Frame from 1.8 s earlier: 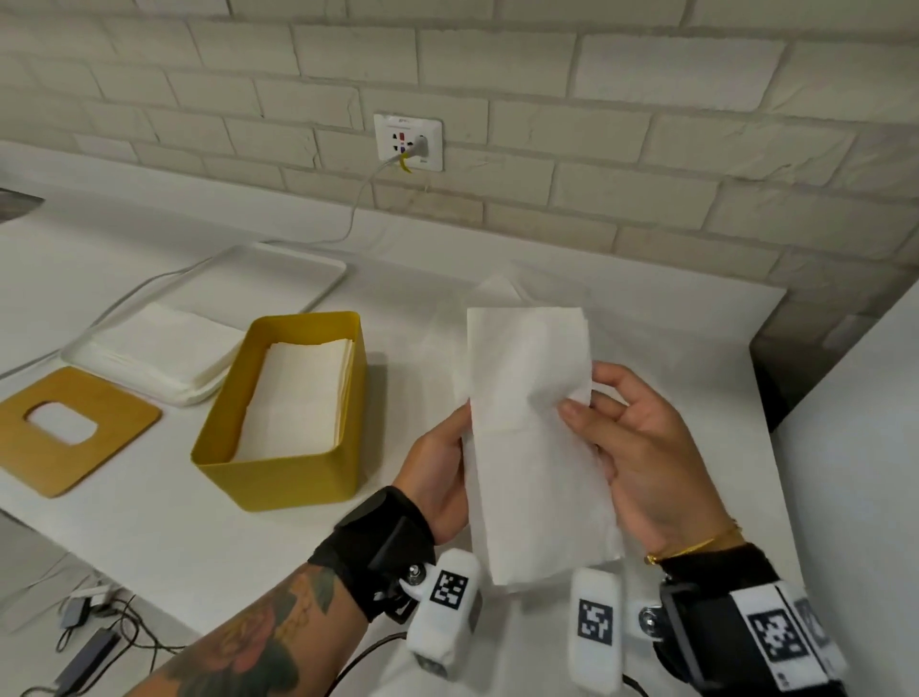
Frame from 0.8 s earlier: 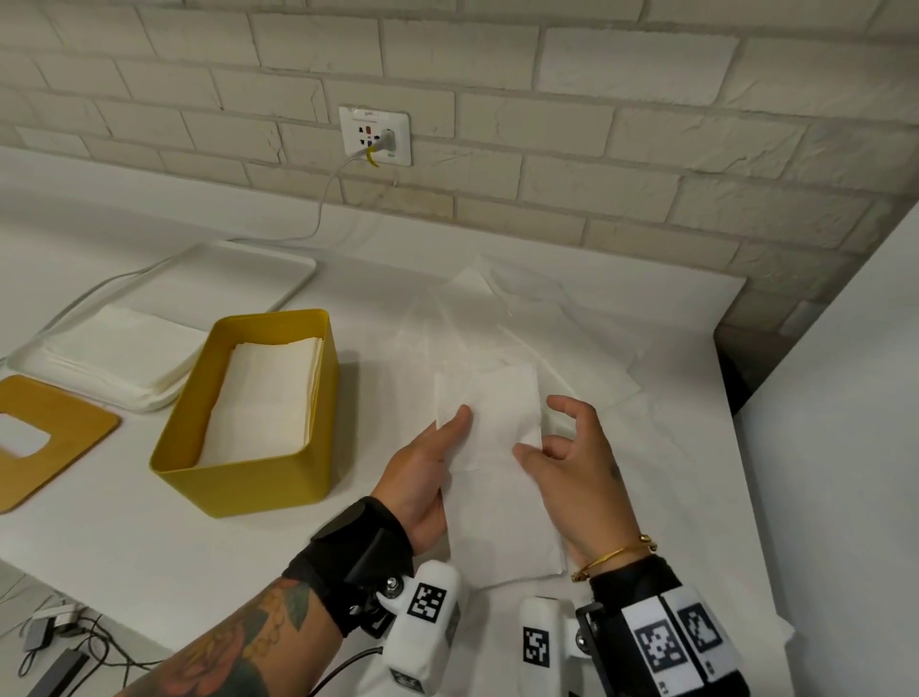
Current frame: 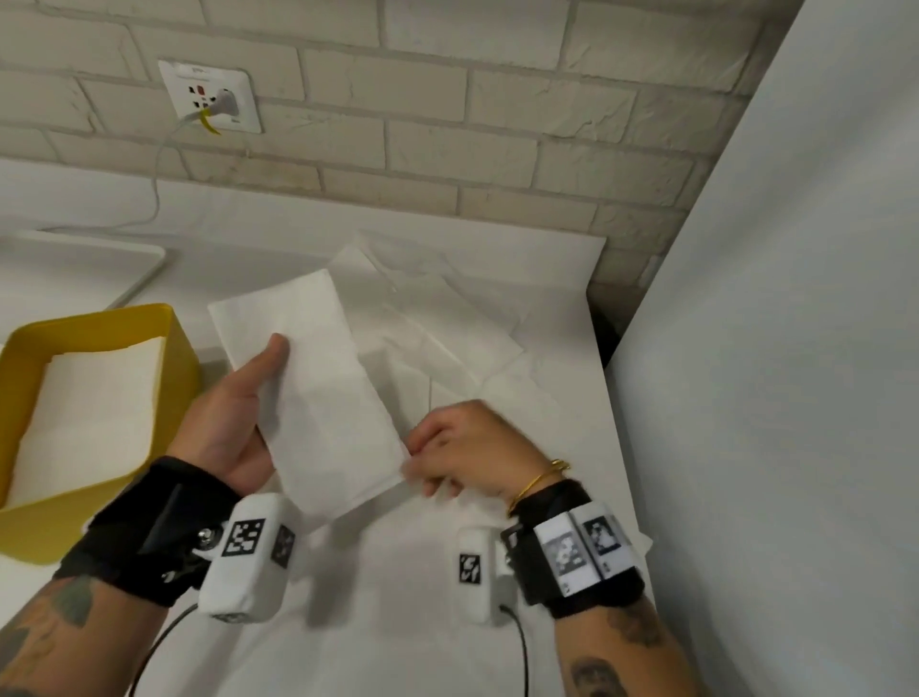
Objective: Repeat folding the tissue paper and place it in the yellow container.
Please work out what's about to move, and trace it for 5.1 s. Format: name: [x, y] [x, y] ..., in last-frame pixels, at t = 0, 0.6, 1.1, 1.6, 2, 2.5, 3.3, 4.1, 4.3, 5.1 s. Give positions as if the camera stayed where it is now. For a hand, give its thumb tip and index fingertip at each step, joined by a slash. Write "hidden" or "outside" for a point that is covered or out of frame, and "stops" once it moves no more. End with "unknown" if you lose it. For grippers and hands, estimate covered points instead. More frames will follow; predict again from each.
stack of folded white tissues: [313, 395] [351, 438] [326, 417] [349, 440] [358, 433] [300, 386] [309, 411] [348, 426] [345, 418] [335, 383]
white tissue sheet: hidden [512, 459] [443, 386] [355, 432] [358, 433] hidden hidden hidden hidden hidden
white tissue sheet: hidden hidden hidden hidden hidden hidden [466, 444] [400, 472] [400, 500] [372, 454]
left hand: [283, 337]/[323, 343] [326, 377]/[353, 384] [306, 357]/[326, 360] [304, 342]/[352, 355] [296, 345]/[353, 358] [254, 312]/[293, 326] [266, 339]/[299, 352] [321, 356]/[352, 380] [361, 369]/[396, 393] [293, 341]/[333, 344]
right hand: [404, 473]/[406, 461] [558, 431]/[590, 400] [454, 339]/[466, 306] [350, 359]/[373, 318] [356, 352]/[391, 300] [325, 467]/[354, 393] [455, 431]/[466, 390] [383, 428]/[359, 396] [361, 399]/[349, 361] [461, 342]/[454, 360]

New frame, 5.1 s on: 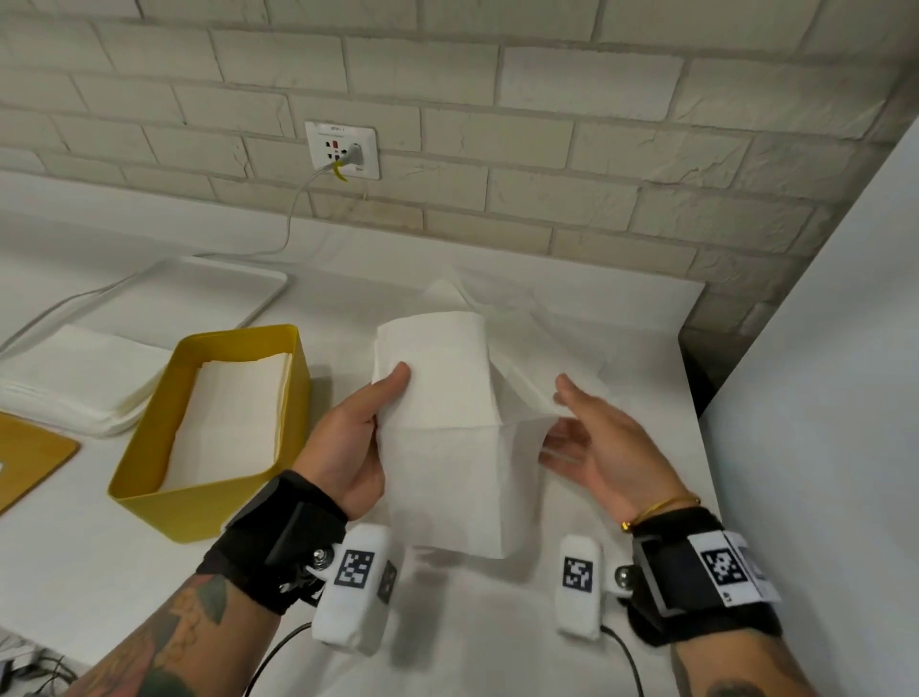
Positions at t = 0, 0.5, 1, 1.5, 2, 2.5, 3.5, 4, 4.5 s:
stack of folded white tissues: [438, 410] [456, 463] [431, 456] [441, 460] [439, 468] [480, 473] stops
white tissue sheet: [467, 481] [508, 426] [500, 431] [491, 457] [511, 449] [487, 461] [490, 466] stops
left hand: [407, 369]/[437, 372] [390, 381]/[427, 389] [416, 380]/[451, 393] [425, 393]/[461, 408] [426, 398]/[459, 409] [427, 392]/[473, 408] [427, 396]/[472, 410] [456, 395]/[487, 404] [428, 387]/[481, 405]
right hand: [560, 381]/[547, 397] [581, 372]/[564, 361] [506, 390]/[487, 371] [508, 405]/[524, 407] [534, 396]/[529, 389] [482, 400]/[507, 387] [518, 386]/[536, 383] [505, 385]/[525, 387] [500, 388]/[528, 380]

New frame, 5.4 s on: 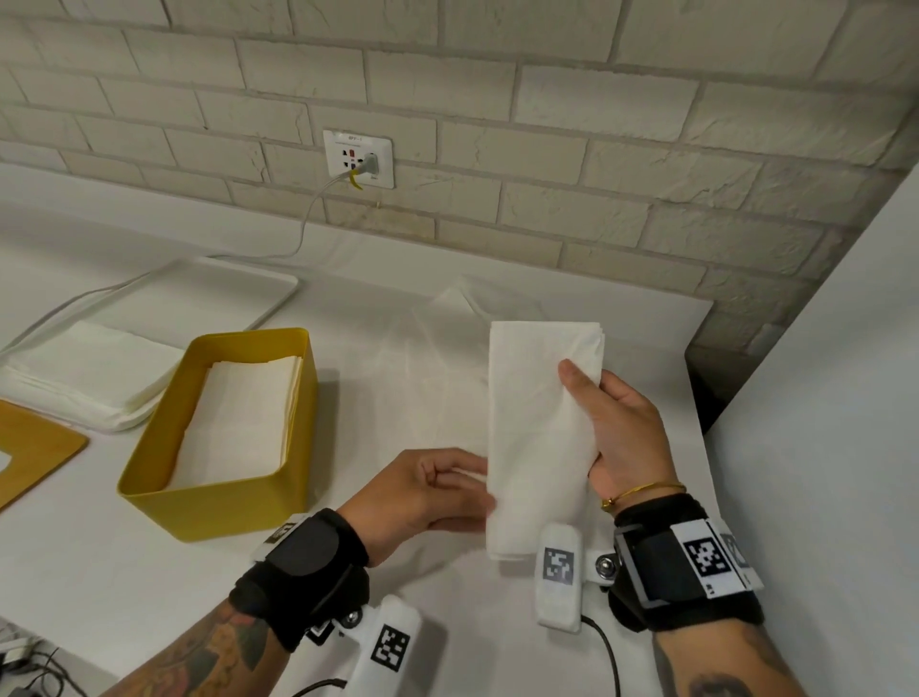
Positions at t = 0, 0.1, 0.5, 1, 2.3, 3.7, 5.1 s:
stack of folded white tissues: [541, 435] [530, 444] [452, 427] [415, 401] [447, 467] [485, 492] [440, 396]
left hand: [492, 504]/[497, 476] [486, 440]/[495, 425] [425, 349]/[453, 366] [400, 370]/[416, 362] [402, 395]/[461, 407] [469, 432]/[496, 434] [398, 384]/[405, 353]
right hand: [561, 368]/[555, 372] [547, 375]/[541, 376] [462, 499]/[458, 473] [492, 491]/[496, 495] [470, 439]/[500, 388] [508, 402]/[497, 418] [447, 410]/[439, 398]

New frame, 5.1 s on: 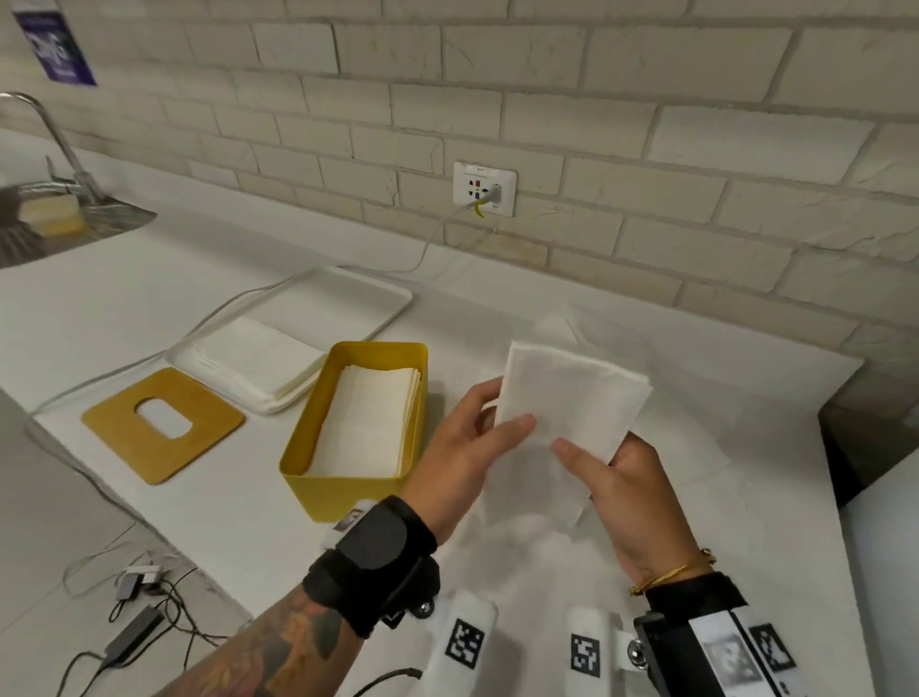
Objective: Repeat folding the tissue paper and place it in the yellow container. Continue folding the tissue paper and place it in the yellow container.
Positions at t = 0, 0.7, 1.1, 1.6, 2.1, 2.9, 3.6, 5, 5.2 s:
stack of folded white tissues: [560, 431] [437, 379] [354, 420] [356, 438] [356, 417] stops
stack of folded white tissues: hidden hidden hidden hidden hidden hidden [594, 580] [586, 462] [515, 454]
left hand: [523, 415]/[526, 384] [310, 372]/[310, 358] [304, 452]/[313, 462] [306, 461]/[317, 468] [301, 461]/[313, 476] [426, 424]/[432, 421] [545, 564]/[559, 530] [586, 432]/[588, 439] [520, 426]/[521, 432]
right hand: [559, 443]/[553, 430] [446, 377]/[436, 357] [377, 408]/[378, 389] [375, 437]/[399, 395] [323, 483]/[356, 511] [597, 492]/[604, 481] [593, 581]/[602, 562] [690, 381]/[685, 370] [608, 490]/[620, 468]

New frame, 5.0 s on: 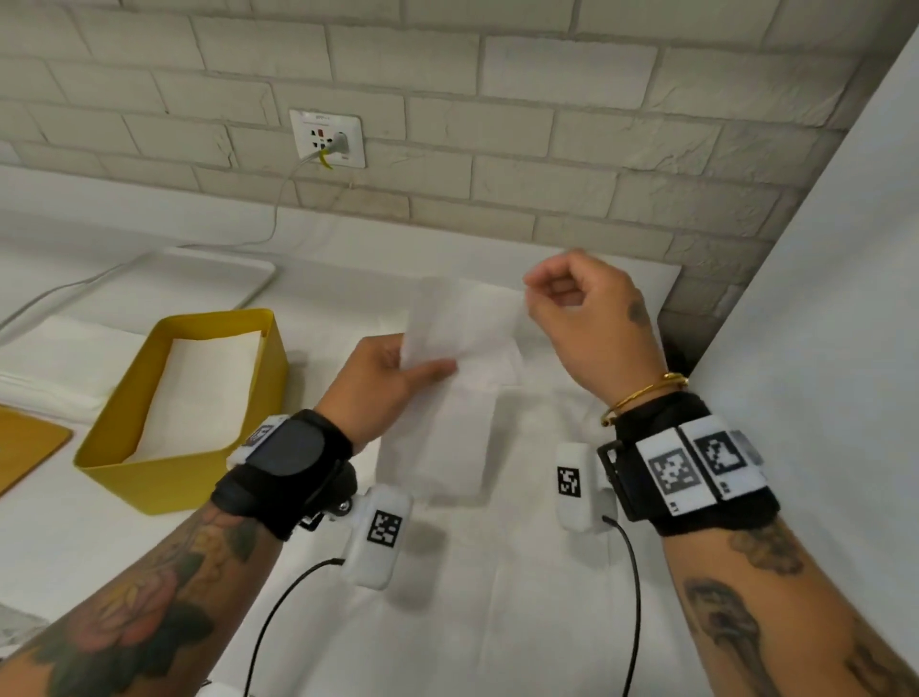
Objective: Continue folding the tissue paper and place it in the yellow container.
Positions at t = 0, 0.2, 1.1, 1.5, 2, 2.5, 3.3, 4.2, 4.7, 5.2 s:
stack of folded white tissues: [452, 388] [390, 399] [393, 385] [465, 443] [426, 419] [463, 416] [444, 397] [385, 427] [388, 427] [416, 427]
white tissue sheet: hidden [492, 443] [466, 403] [478, 437] [482, 392] [463, 413] hidden hidden hidden hidden
white tissue sheet: hidden hidden hidden hidden hidden hidden hidden [508, 465] [512, 453] [495, 406]
left hand: [450, 361]/[453, 367] [390, 371]/[392, 376] [389, 367]/[405, 357] [441, 373]/[468, 376] [415, 367]/[438, 364] [407, 346]/[456, 358] [416, 345]/[447, 354] [378, 388]/[387, 380] [378, 386]/[387, 377] [424, 381]/[441, 378]
right hand: [531, 293]/[524, 282] [483, 414]/[492, 393] [464, 407]/[433, 373] [475, 364]/[491, 317] [501, 369]/[504, 340] [482, 379]/[495, 350] [452, 407]/[449, 393] [553, 412]/[570, 406] [563, 364]/[568, 369] [534, 322]/[525, 330]

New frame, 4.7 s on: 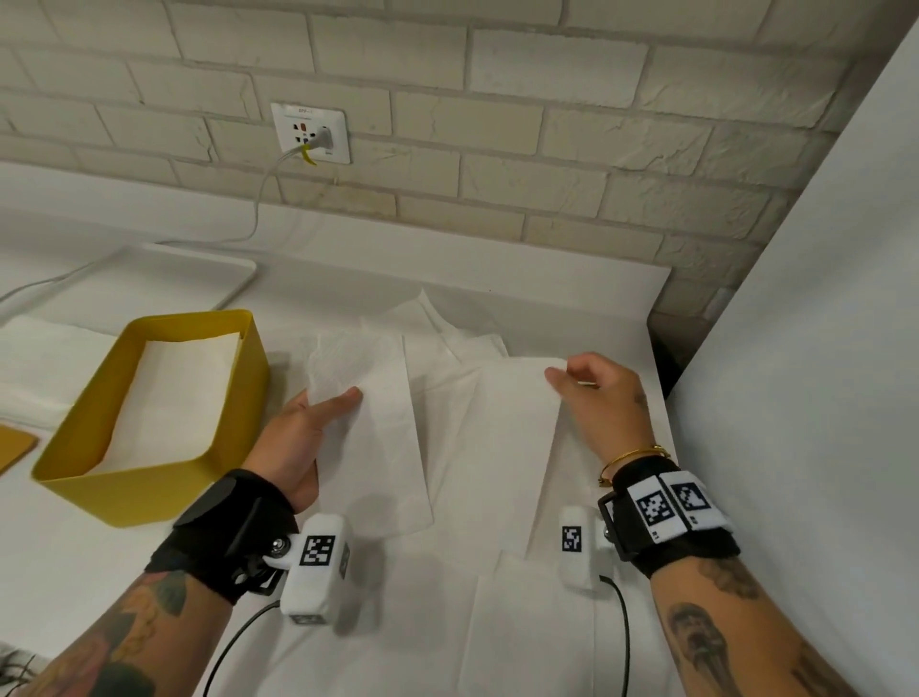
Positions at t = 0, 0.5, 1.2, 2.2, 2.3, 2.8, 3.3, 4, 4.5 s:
stack of folded white tissues: [369, 434] [398, 434] [406, 480] [406, 425] [400, 425] [449, 437] [384, 394] [358, 412] [390, 437]
white tissue sheet: [498, 460] [480, 414] [469, 455] [482, 365] [460, 375] [449, 437] hidden hidden hidden
white tissue sheet: hidden hidden hidden hidden hidden hidden hidden [479, 455] [523, 382]
left hand: [359, 391]/[369, 382] [406, 387]/[425, 383] [426, 411]/[448, 411] [385, 352]/[415, 362] [392, 349]/[426, 362] [395, 343]/[449, 367] [333, 313]/[371, 331] [312, 338]/[344, 350] [354, 354]/[388, 373]
right hand: [550, 369]/[556, 374] [520, 327]/[511, 335] [498, 378]/[509, 373] [525, 332]/[512, 310] [500, 334]/[490, 316] [469, 365]/[470, 362] [416, 507]/[420, 493] [517, 398]/[539, 403] [571, 324]/[542, 297]

